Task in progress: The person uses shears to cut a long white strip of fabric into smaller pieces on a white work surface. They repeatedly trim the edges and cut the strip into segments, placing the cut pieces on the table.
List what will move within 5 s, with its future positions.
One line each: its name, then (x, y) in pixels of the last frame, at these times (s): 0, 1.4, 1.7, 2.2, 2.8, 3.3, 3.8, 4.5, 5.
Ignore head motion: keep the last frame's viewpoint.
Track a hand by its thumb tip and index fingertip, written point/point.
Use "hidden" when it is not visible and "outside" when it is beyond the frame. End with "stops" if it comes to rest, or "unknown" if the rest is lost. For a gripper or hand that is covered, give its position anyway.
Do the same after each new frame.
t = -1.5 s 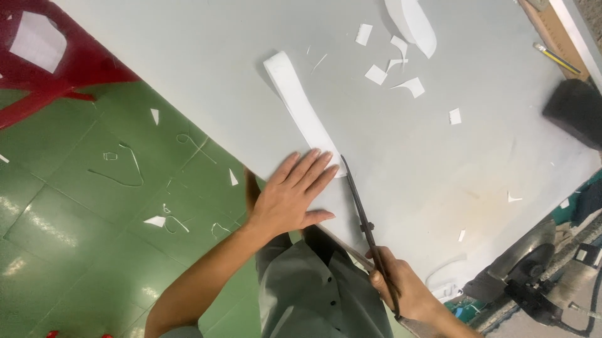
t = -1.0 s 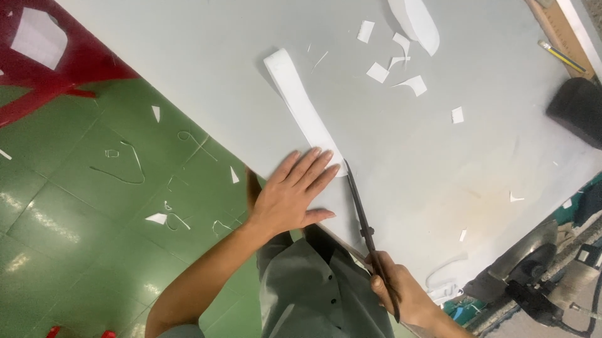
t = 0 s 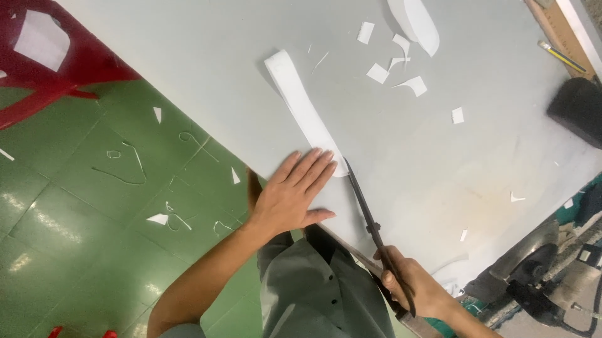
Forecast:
large black tailor's shears: (373, 227) (375, 220) (376, 220) (375, 220) (404, 174) (369, 124) (364, 128) stops
left hand: (338, 215)/(335, 162) (338, 213)/(336, 160) (338, 214)/(336, 161) (338, 213)/(335, 161) (337, 208)/(340, 159) (326, 205)/(337, 163) (326, 205)/(339, 163) (316, 187)/(319, 137) (317, 187)/(321, 138)
right hand: (383, 274)/(373, 265) (383, 267)/(377, 261) (391, 265)/(378, 257) (386, 264)/(378, 259) (381, 219)/(393, 203) (344, 168)/(371, 159) (338, 174)/(369, 156) stops

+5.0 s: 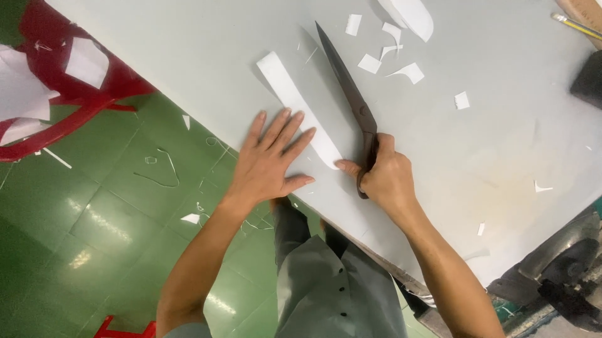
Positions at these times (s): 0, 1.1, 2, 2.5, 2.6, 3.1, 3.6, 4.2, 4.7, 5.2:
large black tailor's shears: (365, 117) (387, 206) (374, 227) (373, 227) (373, 227) (375, 226) (378, 227) (378, 221) stops
left hand: (317, 178)/(317, 130) (335, 210)/(335, 160) stops
right hand: (339, 164)/(376, 145) (390, 256)/(385, 237) (379, 273)/(372, 264) (377, 270)/(372, 264) (377, 271)/(373, 265) (379, 270)/(375, 266) (385, 270)/(378, 266) (384, 266)/(385, 268) (385, 264)/(385, 267) (389, 260)/(383, 257)

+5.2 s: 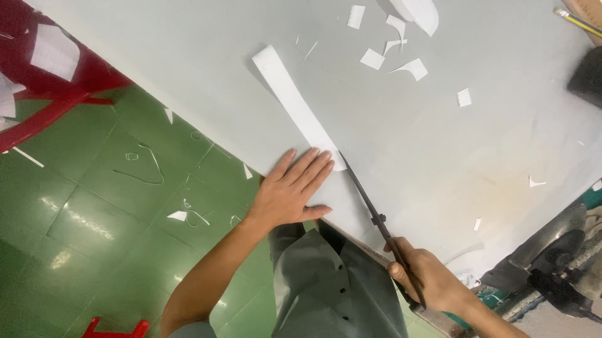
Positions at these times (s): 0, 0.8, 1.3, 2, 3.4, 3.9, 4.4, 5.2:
large black tailor's shears: (378, 220) (408, 153) (401, 147) (382, 240) (358, 214) (359, 213) (431, 162) (509, 103)
folded white fabric strip: (297, 108) (296, 108) outside (301, 114) (300, 110) (300, 110) (323, 79) hidden
left hand: (334, 210)/(333, 161) (319, 155)/(343, 131) (208, 22)/(200, 3) (322, 198)/(321, 149) (322, 194)/(321, 147) (321, 192)/(319, 147) (321, 30)/(304, 60) outside
right hand: (390, 264)/(382, 258) (390, 199)/(402, 191) (383, 188)/(392, 189) (395, 291)/(380, 281) (361, 262)/(357, 252) (366, 261)/(362, 256) (411, 208)/(408, 197) (438, 167)/(443, 148)

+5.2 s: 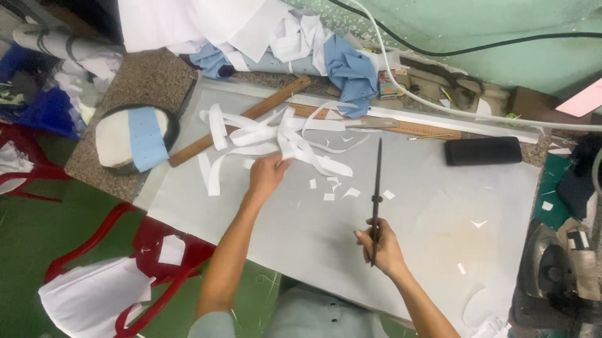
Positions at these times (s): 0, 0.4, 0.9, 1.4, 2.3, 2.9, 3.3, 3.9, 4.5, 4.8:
large black tailor's shears: (376, 198) (400, 188) (414, 201) (363, 180) (303, 221) (306, 220) (307, 218) (307, 215) (310, 211) (311, 211)
long white fabric strip: (286, 146) (338, 235) (311, 197) (298, 207) (264, 178) (265, 175) (267, 174) (270, 179) stops
left hand: (289, 162)/(284, 166) (334, 248)/(333, 248) (271, 176)/(270, 165) (291, 228)/(316, 180) (272, 175)/(267, 181) (281, 173)/(279, 178) (283, 172)/(282, 177) (283, 176)/(284, 178) (291, 178)/(295, 176) (291, 177)/(295, 174)
right hand: (356, 232)/(364, 225) (363, 210)/(377, 206) (360, 218)/(381, 216) (319, 213)/(336, 206) (303, 270)/(293, 239) (303, 266)/(298, 246) (302, 264)/(299, 244) (294, 254)/(300, 241) (290, 254)/(300, 230) (290, 253)/(300, 232)

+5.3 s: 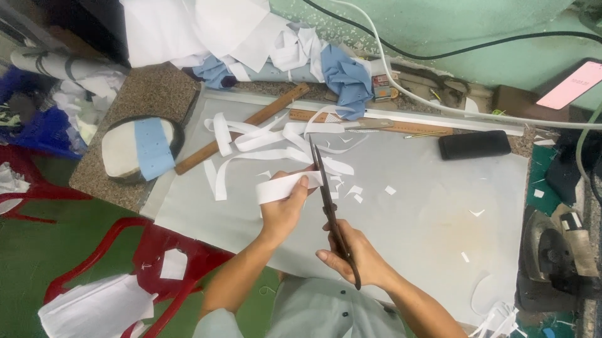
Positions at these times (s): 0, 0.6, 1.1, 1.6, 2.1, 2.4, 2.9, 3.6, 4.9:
left hand: (304, 179)/(305, 179) (304, 180)/(303, 182) (303, 181)/(301, 186) (303, 181)/(304, 181) (302, 180)/(300, 185) (302, 181)/(297, 190) (302, 181)/(297, 189) (303, 181)/(293, 192) (303, 181)/(289, 190)
right hand: (319, 253)/(324, 233) (322, 251)/(326, 236) (322, 251)/(327, 236) (322, 250)/(328, 234) (325, 249)/(330, 235) (326, 248)/(332, 235) (329, 248)/(334, 236) (332, 248)/(337, 237) (337, 249)/(343, 240)

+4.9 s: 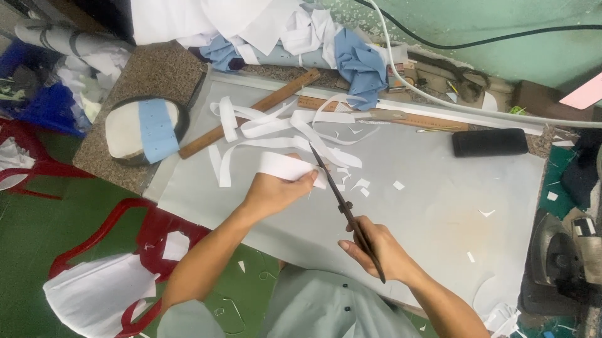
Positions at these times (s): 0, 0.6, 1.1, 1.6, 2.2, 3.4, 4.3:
large black tailor's shears: (345, 207) (345, 209) (345, 210) (344, 211) (344, 213) (361, 177) (372, 171)
long white fabric strip: (291, 168) (289, 167) (289, 165) (288, 163) (288, 163) (304, 176) (325, 188)
left hand: (312, 174)/(297, 182) (313, 175)/(299, 182) (311, 176)/(300, 183) (310, 175)/(303, 183) (307, 180)/(302, 184) (321, 194)/(319, 198) (329, 214)/(322, 173)
right hand: (343, 244)/(349, 235) (344, 245)/(350, 237) (346, 246)/(352, 239) (346, 246)/(352, 240) (345, 248)/(353, 242) (345, 223)/(350, 210) (351, 209)/(357, 197)

